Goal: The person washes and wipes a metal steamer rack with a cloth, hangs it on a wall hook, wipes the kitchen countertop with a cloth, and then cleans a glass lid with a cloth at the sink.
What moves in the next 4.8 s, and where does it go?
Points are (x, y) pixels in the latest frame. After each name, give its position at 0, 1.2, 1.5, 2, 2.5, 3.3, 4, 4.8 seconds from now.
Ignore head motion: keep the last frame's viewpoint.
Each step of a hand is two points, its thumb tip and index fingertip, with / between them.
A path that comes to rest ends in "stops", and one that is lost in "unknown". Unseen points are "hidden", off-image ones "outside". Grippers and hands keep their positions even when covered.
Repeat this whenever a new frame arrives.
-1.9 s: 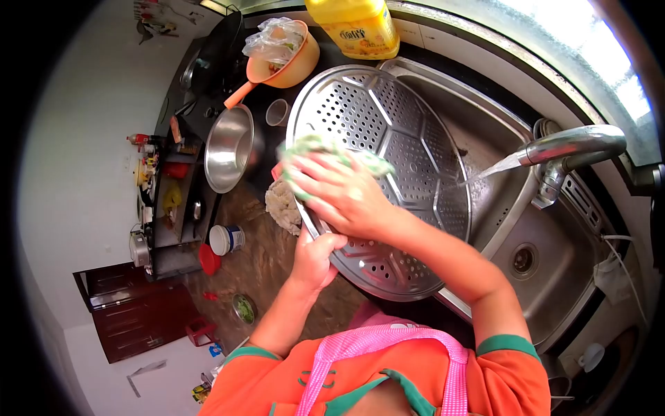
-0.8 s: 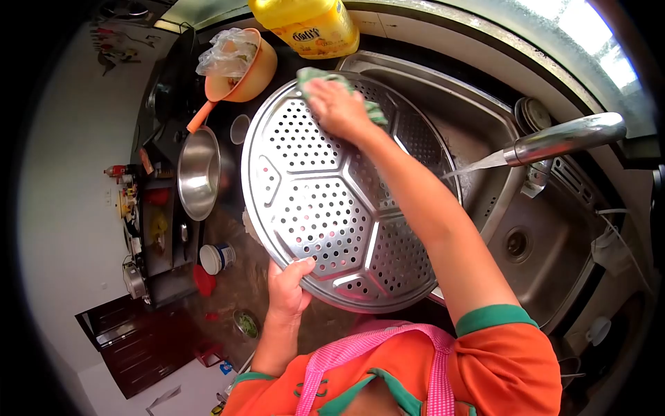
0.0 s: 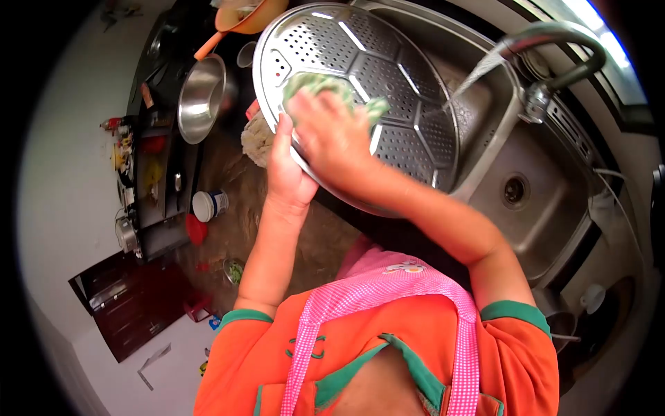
round perforated metal steamer rack: (362, 104) (368, 104) (371, 100) (368, 100) (370, 103) (382, 110) (447, 67) (421, 116)
green striped cloth: (327, 94) (429, 86) (326, 97) (447, 113) (454, 129) hidden hidden hidden
left hand: (281, 114)/(309, 97) (277, 121)/(303, 104) (267, 117)/(297, 95) (278, 118)/(301, 102) (285, 127)/(302, 113) (271, 156)/(284, 146) (356, 89)/(338, 85) (535, 79)/(531, 48)
right hand: (302, 132)/(297, 107) (425, 82)/(419, 88) (303, 132)/(291, 112) (428, 117)/(432, 113) (434, 128)/(445, 121) (502, 103)/(497, 95) (570, 103)/(566, 98) (542, 121)/(534, 111)

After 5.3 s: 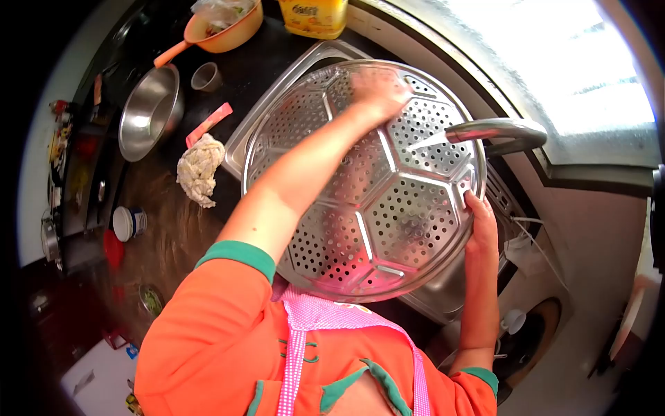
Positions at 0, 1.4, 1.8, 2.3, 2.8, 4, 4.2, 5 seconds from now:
round perforated metal steamer rack: (362, 179) (311, 111) (262, 91) (246, 84) (258, 107) (296, 170) (287, 158) (264, 145)
green striped cloth: hidden hidden (376, 192) (376, 192) (376, 192) hidden hidden (379, 165)
left hand: (409, 86)/(391, 72) (182, 117)/(185, 115) (124, 94)/(130, 82) (92, 111)/(98, 92) (78, 172)/(73, 156) (174, 202)/(175, 187) (156, 206)/(183, 181) (165, 194)/(164, 172)
right hand: (467, 193)/(462, 184) (441, 123)/(434, 125) (382, 119)/(370, 117) (401, 112)/(383, 115) (409, 116)/(367, 125) (406, 175)/(396, 172) (401, 180)/(394, 175) (365, 185)/(368, 171)

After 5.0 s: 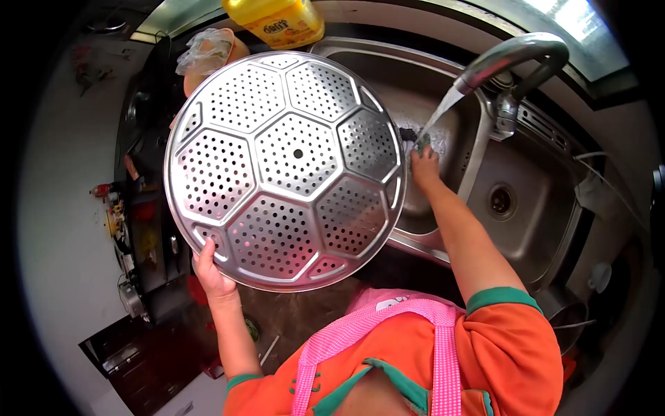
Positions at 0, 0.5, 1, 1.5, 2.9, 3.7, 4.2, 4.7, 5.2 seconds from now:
round perforated metal steamer rack: (288, 166) (333, 162) (328, 160) (313, 162) (319, 151) (318, 174) (323, 179) (313, 187) (324, 180)
green striped cloth: (422, 142) (417, 113) (271, 166) (357, 134) (302, 80) (260, 173) (401, 186) (335, 151) (296, 225)
left hand: (209, 240)/(204, 221) (256, 219)/(247, 192) (250, 196)/(260, 179) (235, 198)/(262, 179) (270, 207)/(261, 185) (233, 197)/(260, 175) (241, 196)/(263, 176) (225, 203)/(248, 176) (243, 193)/(256, 174)
right hand: (415, 167)/(413, 152) (423, 129)/(422, 116) (295, 180)/(279, 166) (369, 156)/(358, 138) (302, 75)/(300, 65) (257, 194)/(246, 180) (404, 206)/(402, 186) (331, 141)/(345, 119) (303, 264)/(296, 260)

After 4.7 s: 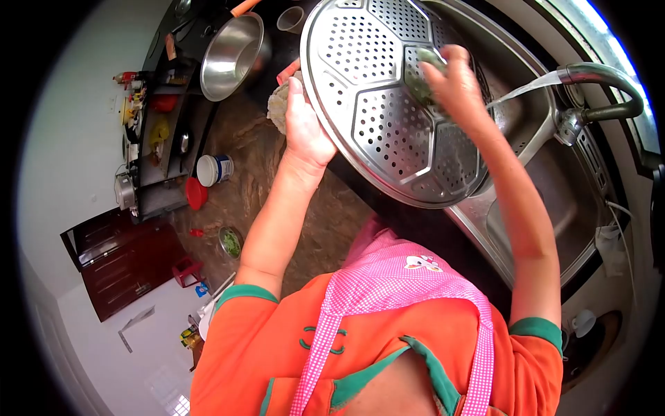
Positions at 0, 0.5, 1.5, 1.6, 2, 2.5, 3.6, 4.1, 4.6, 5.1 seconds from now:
round perforated metal steamer rack: (398, 96) (409, 95) (400, 88) (399, 88) (396, 91) (399, 92) (386, 92) (420, 97) (488, 105) (487, 109)
green striped cloth: (424, 76) (366, 123) (419, 137) (441, 119) (505, 109) (483, 84) (501, 98) hidden hidden hidden
left hand: (294, 77)/(331, 58) (320, 72)/(340, 61) (305, 109)/(311, 95) (306, 115)/(309, 100) (300, 119)/(300, 104) (308, 122)/(308, 103) (290, 134)/(289, 114) (299, 132)/(312, 118) (354, 110)/(367, 103) (365, 97)/(371, 97)
right hand: (423, 66)/(443, 54) (362, 167)/(358, 158) (425, 155)/(424, 147) (449, 134)/(448, 128) (515, 100)/(515, 99) (484, 93)/(482, 86) (500, 103)/(502, 103) (534, 107)/(525, 102) (594, 143)/(586, 126) (594, 157)/(592, 139)

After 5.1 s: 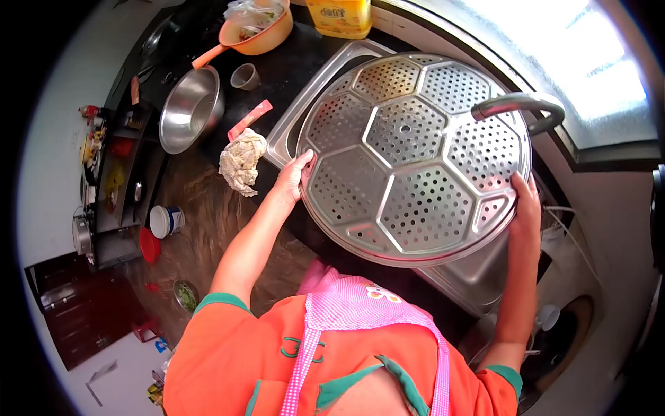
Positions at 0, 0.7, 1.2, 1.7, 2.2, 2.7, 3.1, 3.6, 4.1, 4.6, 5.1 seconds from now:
round perforated metal steamer rack: (412, 154) (403, 149) (420, 118) (423, 107) (396, 112) (342, 136) (316, 98) (306, 90) (292, 89) (281, 112) (267, 150)
left hand: (307, 153)/(311, 152) (301, 143)/(305, 144) (345, 115)/(326, 104) (443, 133)/(451, 104) (281, 108)/(288, 104) (225, 116)/(236, 113) (182, 126)/(190, 103) (176, 119)/(181, 88) (155, 139)/(158, 103) (139, 184)/(134, 143) (119, 244)/(120, 213)
right hand: (515, 174)/(513, 159) (499, 195)/(496, 187) (506, 178)/(503, 167) (512, 172)/(508, 159) (508, 159)/(496, 150) (460, 161)/(444, 158) (431, 127)/(423, 124) (476, 172)/(470, 167) (484, 159)/(475, 158) (462, 182)/(459, 172) (427, 188)/(415, 180)

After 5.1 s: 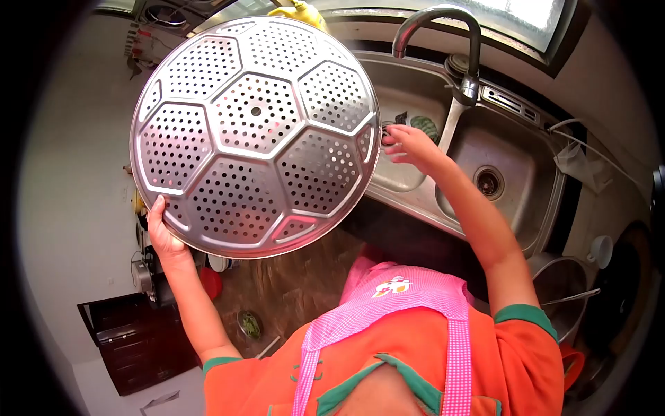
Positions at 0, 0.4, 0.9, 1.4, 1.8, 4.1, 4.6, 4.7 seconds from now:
round perforated metal steamer rack: (256, 133) (264, 165) (262, 169) (256, 181) (265, 203) (197, 155) (225, 132) (224, 133)
green striped cloth: (424, 128) (424, 128) (424, 128) hidden hidden (411, 133) (418, 138) (415, 145)
left hand: (162, 198)/(165, 182) (175, 233)/(179, 219) (189, 230)/(186, 215) (174, 230)/(175, 220) (173, 225)/(178, 220) (148, 174)/(142, 159) (160, 166)/(160, 154) (162, 169)/(161, 159)
right hand: (394, 132)/(386, 132) (383, 149)/(379, 154) (389, 153)/(378, 165) (395, 133)/(390, 138) (407, 163)/(397, 168) (417, 152)/(415, 148) (423, 141)/(422, 131) (424, 145)/(424, 140)

